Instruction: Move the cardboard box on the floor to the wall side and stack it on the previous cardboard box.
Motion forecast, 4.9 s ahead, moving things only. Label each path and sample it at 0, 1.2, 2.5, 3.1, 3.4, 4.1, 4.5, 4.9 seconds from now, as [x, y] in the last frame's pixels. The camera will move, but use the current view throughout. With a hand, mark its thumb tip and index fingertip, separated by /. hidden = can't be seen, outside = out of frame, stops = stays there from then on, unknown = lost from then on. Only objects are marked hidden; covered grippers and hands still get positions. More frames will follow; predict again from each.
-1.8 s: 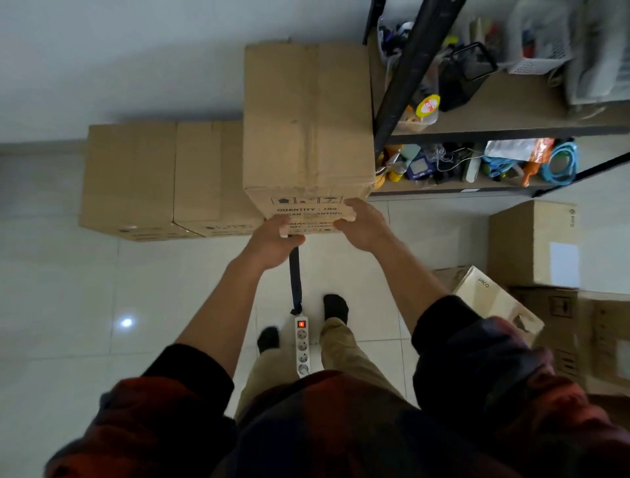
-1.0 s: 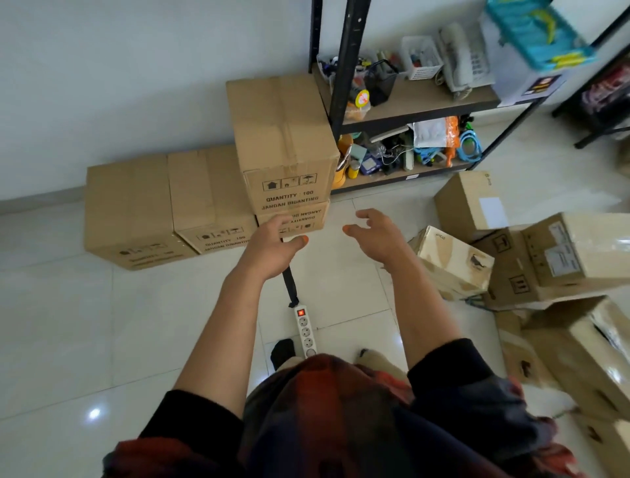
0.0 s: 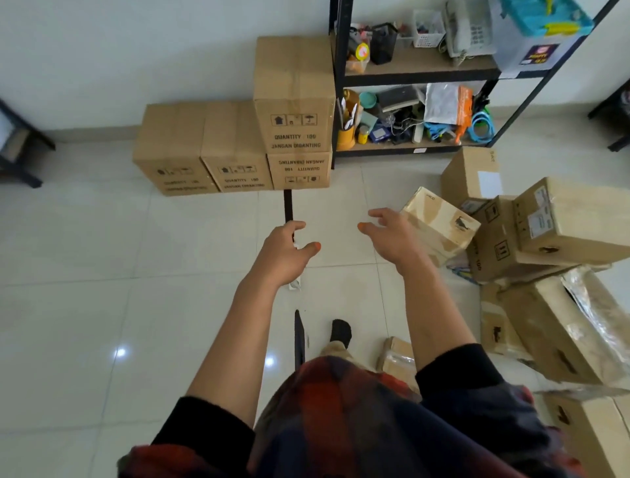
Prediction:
left hand: [319, 240]/[304, 219] [483, 401]/[453, 364] [598, 246]/[565, 232] [627, 219]/[597, 208] [595, 194]/[569, 185] [577, 222]/[561, 213] [573, 228]/[554, 206] [572, 223]/[543, 206]
right hand: [362, 222]/[370, 210] [502, 374]/[497, 350] [613, 235]/[598, 228] outside/[618, 208] [609, 185]/[597, 184] [600, 210]/[597, 208] [607, 226]/[618, 223] [610, 217]/outside

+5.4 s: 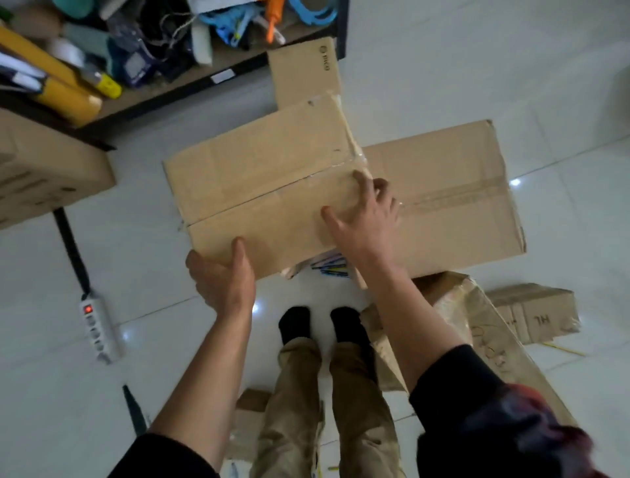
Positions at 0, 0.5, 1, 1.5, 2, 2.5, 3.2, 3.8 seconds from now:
medium PICO cardboard box with white labels: [273, 187] [222, 210] [256, 213] stops
large cardboard box printed QUANTITY: 100: [443, 202] [443, 202] [443, 202] [433, 201] [437, 181] outside hidden hidden
left hand: [237, 237]/[196, 248] [247, 268]/[203, 256] [387, 220]/[386, 214] [404, 183]/[386, 127] [401, 154]/[364, 120] [470, 25]/outside unknown
right hand: [325, 207]/[358, 171] [283, 228]/[289, 200] [394, 249]/[411, 244] [411, 244]/[453, 250] [441, 216]/[479, 228] outside unknown

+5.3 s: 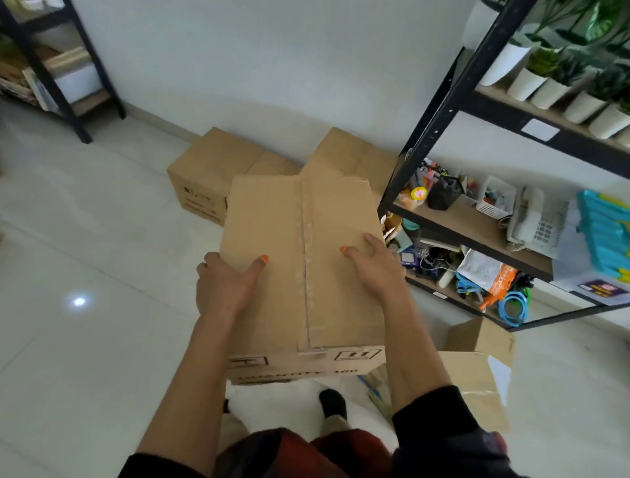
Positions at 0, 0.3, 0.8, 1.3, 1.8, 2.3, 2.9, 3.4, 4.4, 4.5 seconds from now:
large cardboard box printed QUANTITY: 100: [304, 276] [245, 246] [217, 207] [196, 180] [199, 154] [219, 135] [259, 130] [273, 142] [277, 156] [277, 155]
left hand: [263, 252]/[219, 255] [188, 218]/[143, 218] [150, 162]/[111, 158] [124, 122]/[96, 118] [141, 89]/[120, 89] [177, 74]/[157, 74] [233, 68]/[213, 81] [250, 96]/[240, 100] [257, 119]/[242, 127] [257, 119]/[239, 127]
right hand: [344, 244]/[365, 233] [277, 222]/[306, 211] [222, 169]/[260, 172] [190, 135]/[229, 146] [195, 106]/[229, 117] [217, 90]/[245, 103] [273, 102]/[289, 109] [287, 119]/[300, 127] [283, 148]/[301, 152] [283, 147]/[301, 152]

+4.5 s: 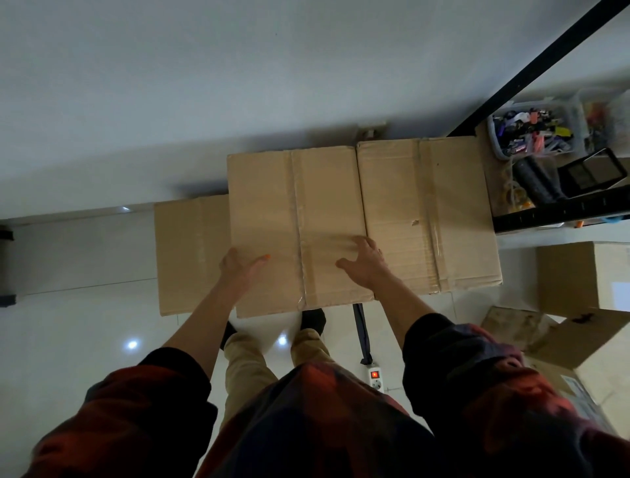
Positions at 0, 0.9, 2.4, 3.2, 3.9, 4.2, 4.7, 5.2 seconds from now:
left hand: [272, 251]/[235, 250] [287, 327]/[278, 305] outside outside outside outside outside outside
right hand: [337, 262]/[354, 237] [358, 312]/[363, 301] outside outside outside outside outside outside

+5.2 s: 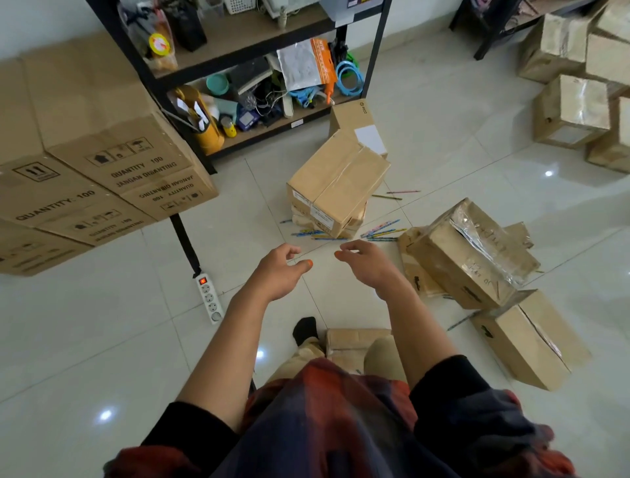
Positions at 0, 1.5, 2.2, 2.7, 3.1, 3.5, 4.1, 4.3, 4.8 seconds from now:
worn taped cardboard box marked 'empty': [474, 254] [474, 254] [474, 254] [474, 254] [464, 254] [452, 263] [443, 276] [444, 269] [477, 215]
left hand: [310, 258]/[301, 247] [521, 301]/[490, 290] [549, 279]/[521, 274] [506, 272]/[487, 271] [481, 269]/[461, 269] [474, 274]/[453, 281] [459, 283]/[447, 290] [470, 273]/[451, 281] [508, 225]/[495, 224]
right hand: [337, 250]/[340, 247] [528, 288]/[517, 281] [543, 265]/[531, 264] [502, 254]/[497, 253] [493, 248]/[497, 229] [492, 254]/[500, 232] [487, 264]/[485, 248] [494, 257]/[488, 239] [545, 199]/[534, 173]

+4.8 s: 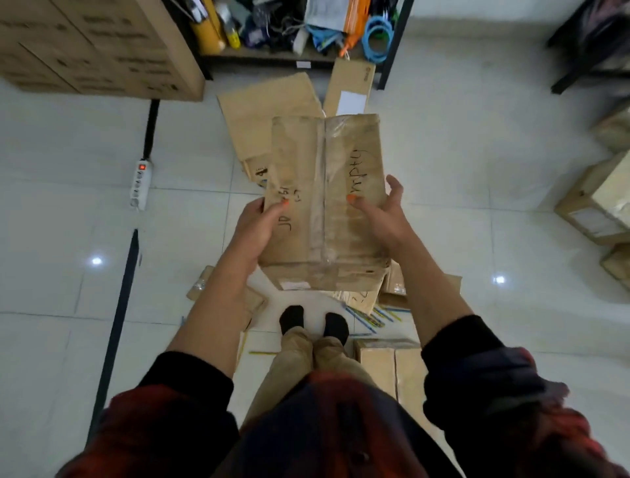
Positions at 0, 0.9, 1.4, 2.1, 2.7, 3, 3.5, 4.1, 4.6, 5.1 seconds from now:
worn taped cardboard box marked 'empty': [324, 200] [204, 171] [120, 113] outside outside outside outside outside outside outside
left hand: [290, 201]/[292, 199] [134, 168]/[128, 138] [46, 109]/[23, 73] outside outside outside outside outside outside outside
right hand: [348, 196]/[385, 175] [227, 122]/[261, 102] [152, 71]/[195, 38] outside outside outside outside outside outside outside

